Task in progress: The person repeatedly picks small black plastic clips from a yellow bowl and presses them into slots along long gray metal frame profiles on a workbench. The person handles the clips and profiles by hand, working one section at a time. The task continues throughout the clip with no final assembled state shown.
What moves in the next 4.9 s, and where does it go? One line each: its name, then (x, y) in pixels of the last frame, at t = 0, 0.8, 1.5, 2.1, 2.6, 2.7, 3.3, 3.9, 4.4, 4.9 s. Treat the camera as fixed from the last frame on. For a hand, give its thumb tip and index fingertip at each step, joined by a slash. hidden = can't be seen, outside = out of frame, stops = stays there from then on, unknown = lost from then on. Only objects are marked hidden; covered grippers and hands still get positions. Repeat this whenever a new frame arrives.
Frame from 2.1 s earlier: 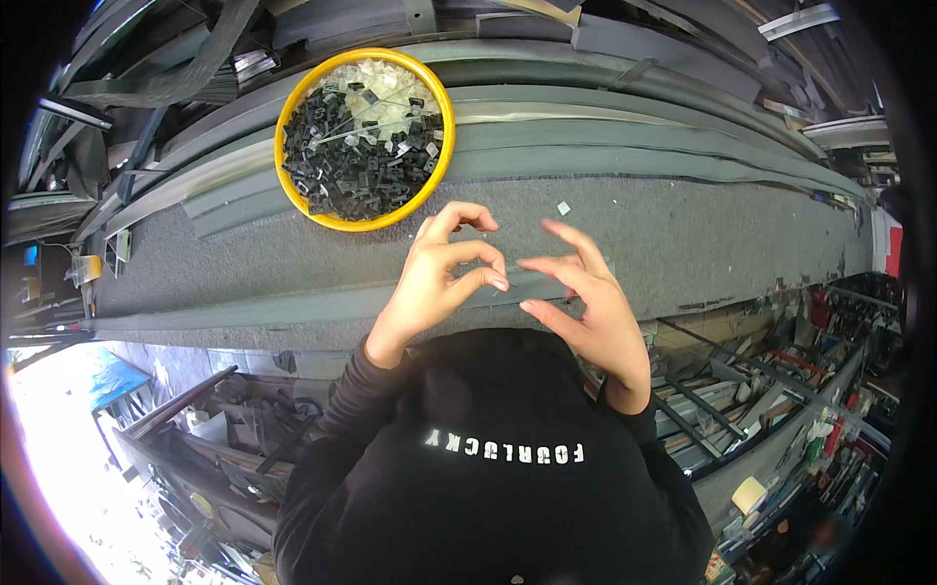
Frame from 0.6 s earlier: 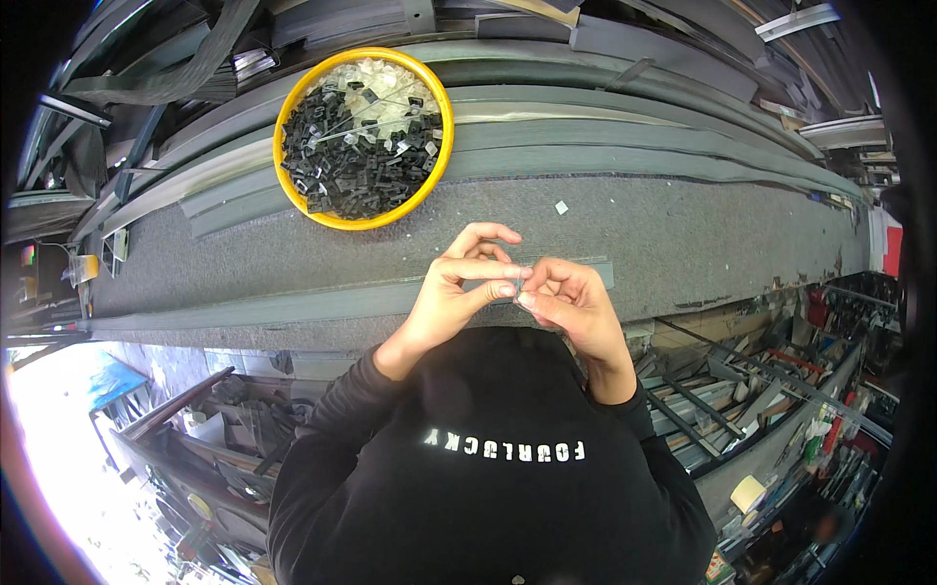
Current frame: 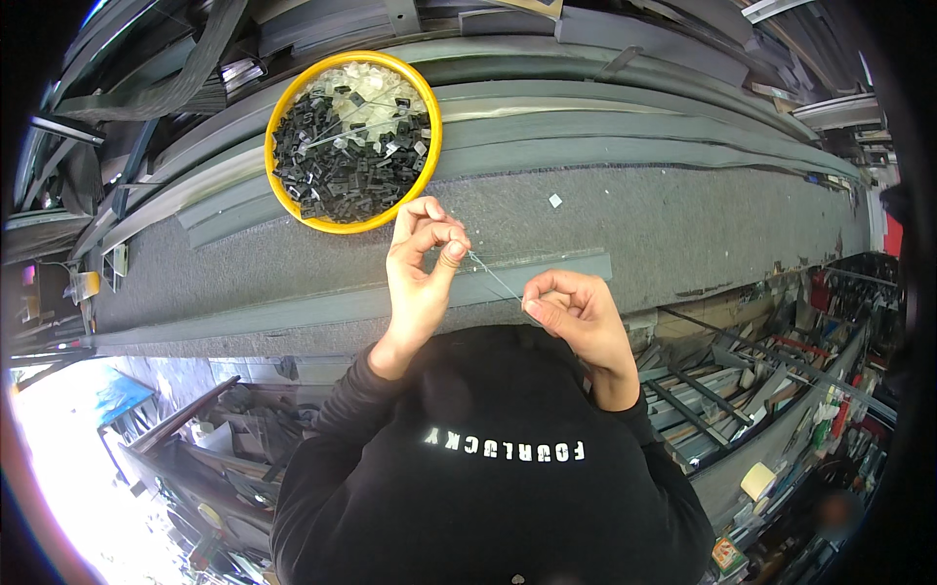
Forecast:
thin gray cord: (496, 278) (506, 269) (518, 283) (523, 310) (524, 299) (515, 292) (497, 277) (508, 278) (607, 387) (673, 468)
left hand: (472, 241)/(464, 248) (503, 272)/(509, 260) (484, 264)/(515, 274) (513, 296)/(517, 284) (513, 303)/(514, 292) (500, 288)/(504, 293) (490, 271)/(492, 270) (495, 286)/(492, 284) (468, 225)/(468, 184) (583, 338)/(587, 324)
right hand: (526, 307)/(525, 307) (519, 281)/(514, 272) (527, 284)/(524, 283) (529, 294)/(524, 300) (527, 281)/(523, 288) (524, 285)/(520, 289) (521, 265)/(500, 275) (513, 271)/(515, 270) (594, 284)/(611, 283) outside

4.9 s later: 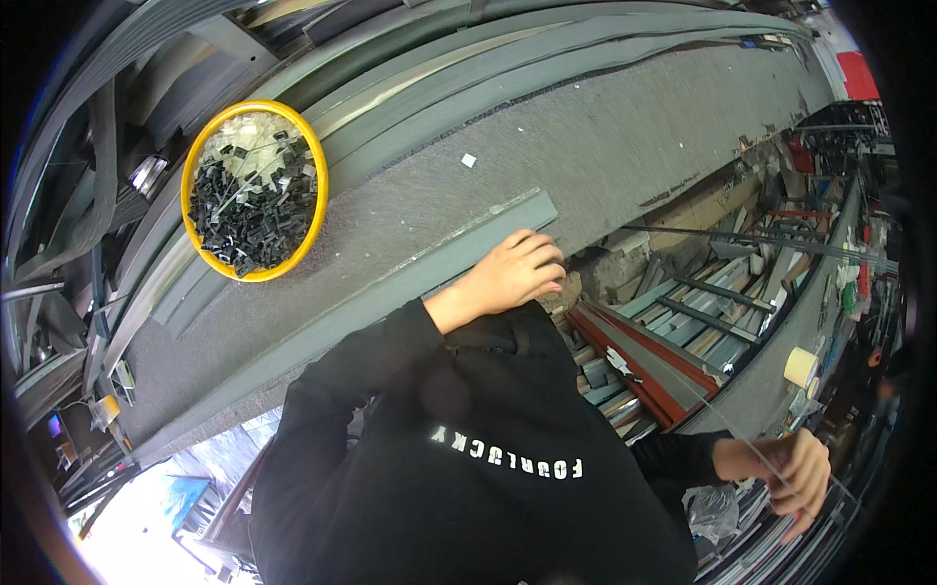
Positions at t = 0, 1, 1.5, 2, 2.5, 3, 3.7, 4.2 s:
thin gray cord: (688, 398) (612, 307) (529, 279) (539, 275) (528, 284) (518, 256) (501, 208) (503, 210)
left hand: (554, 285)/(553, 271) (535, 275)/(544, 256) (522, 275)/(526, 263) (518, 257)/(522, 245) (492, 206)/(481, 199) (489, 191)/(486, 197) (493, 202)/(493, 192) (493, 215)/(495, 204)
right hand: (799, 529)/(779, 537) (657, 310)/(661, 321) (517, 291)/(532, 261) (568, 279)/(551, 306) (546, 288)/(538, 309) (572, 238)/(573, 229) (507, 215)/(503, 209) (506, 219)/(502, 213)

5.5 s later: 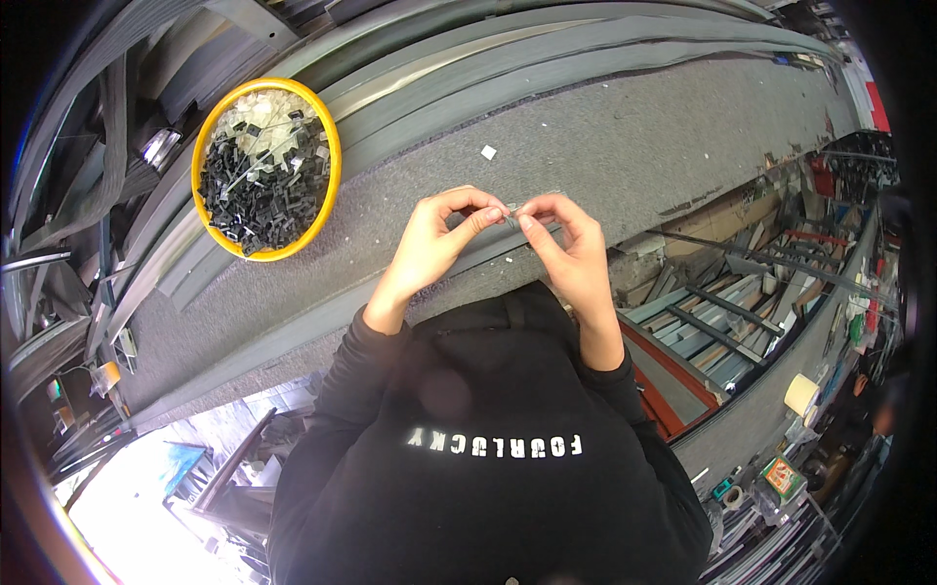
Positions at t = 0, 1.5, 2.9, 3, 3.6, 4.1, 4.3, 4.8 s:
thin gray cord: (515, 214) (513, 233) (524, 179) (524, 178) (527, 177) (527, 176) (526, 178) (531, 189)
small clear plastic clip: (511, 211) (510, 230) (507, 181) (507, 183) (515, 179) (521, 176) stops
left hand: (497, 216)/(499, 215) (504, 231)/(498, 227) (501, 191)/(499, 180) (503, 191)/(500, 181) (514, 188)/(509, 179) (518, 185)/(508, 177) (522, 174)/(513, 175) (500, 173)/(491, 178)
right hand: (519, 222)/(518, 215) (521, 239)/(526, 229) (536, 179)/(538, 169) (534, 180)/(536, 170) (535, 182)/(533, 170) (535, 183)/(535, 176) (532, 187)/(534, 179) (556, 178)/(562, 174)

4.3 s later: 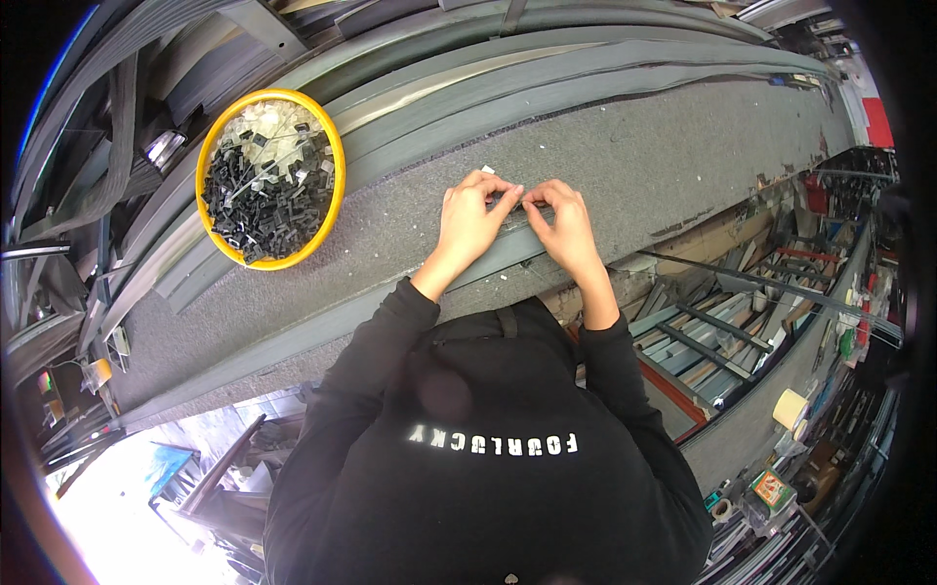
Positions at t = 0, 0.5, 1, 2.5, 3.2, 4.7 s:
thin gray cord: (523, 197) (527, 209) (526, 213) (515, 251) (499, 248) (555, 327)
left hand: (519, 194)/(510, 194) (497, 192)/(489, 197) (515, 210)/(512, 210) (498, 273)/(512, 281) (501, 264)/(513, 274) (489, 273)/(505, 249)
right hand: (528, 207)/(530, 199) (551, 198)/(558, 195) (530, 225)/(526, 215) (510, 230)/(526, 240) (523, 255)/(518, 226) (578, 387)/(588, 384)

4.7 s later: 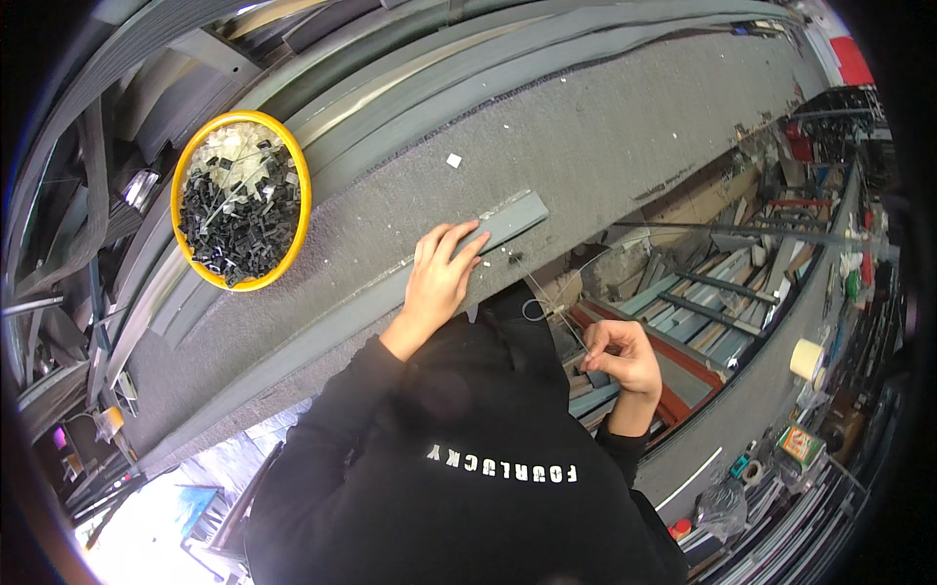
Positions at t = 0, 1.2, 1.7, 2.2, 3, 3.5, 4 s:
thin gray cord: (548, 307) (498, 255) (512, 263) (513, 263) (489, 234) (505, 238) (505, 243)
left hand: (473, 263)/(485, 236) (485, 261)/(477, 245) (503, 262)/(497, 250) (501, 264)/(504, 254) (474, 240)/(472, 235) (493, 245)/(494, 231) (499, 254)/(503, 239)
right hand: (581, 366)/(591, 361) (505, 251)/(507, 248) (518, 256)/(513, 252) (525, 247)/(516, 251) (501, 230)/(493, 227) (506, 237)/(506, 230) (512, 230)/(518, 234)

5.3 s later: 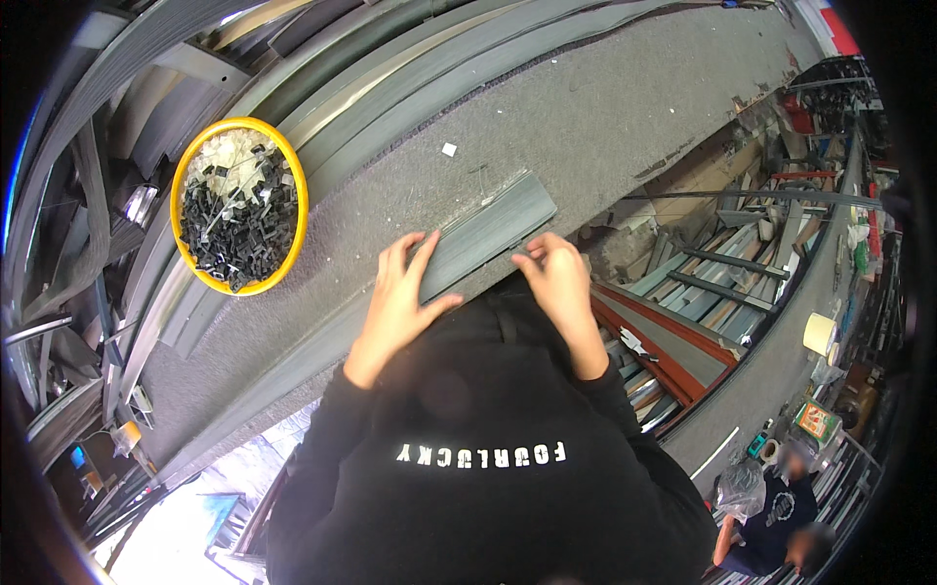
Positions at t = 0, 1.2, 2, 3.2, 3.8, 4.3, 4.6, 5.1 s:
long gray frame profile: (351, 322) (422, 268) (362, 311) (401, 274) (422, 269) (453, 231) stops
thin gray cord: (521, 252) hidden hidden hidden hidden (621, 205) (623, 205) (626, 309)
long thin metal needle: (233, 186) hidden (227, 176) (480, 231) (484, 251) (475, 221) stops
left hand: (450, 290)/(432, 238) (496, 238)/(475, 203) (489, 247)/(459, 221) (476, 240)/(443, 227) (476, 250)/(446, 232) (468, 236)/(454, 217) (493, 229)/(484, 217) (488, 322)/(490, 335)
right hand: (519, 252)/(534, 248) (554, 257)/(556, 260) (243, 165)/(234, 160) (512, 227)/(509, 224) (489, 250)/(484, 241) (624, 206)/(629, 203) (630, 205)/(629, 209) (782, 285)/(773, 282)

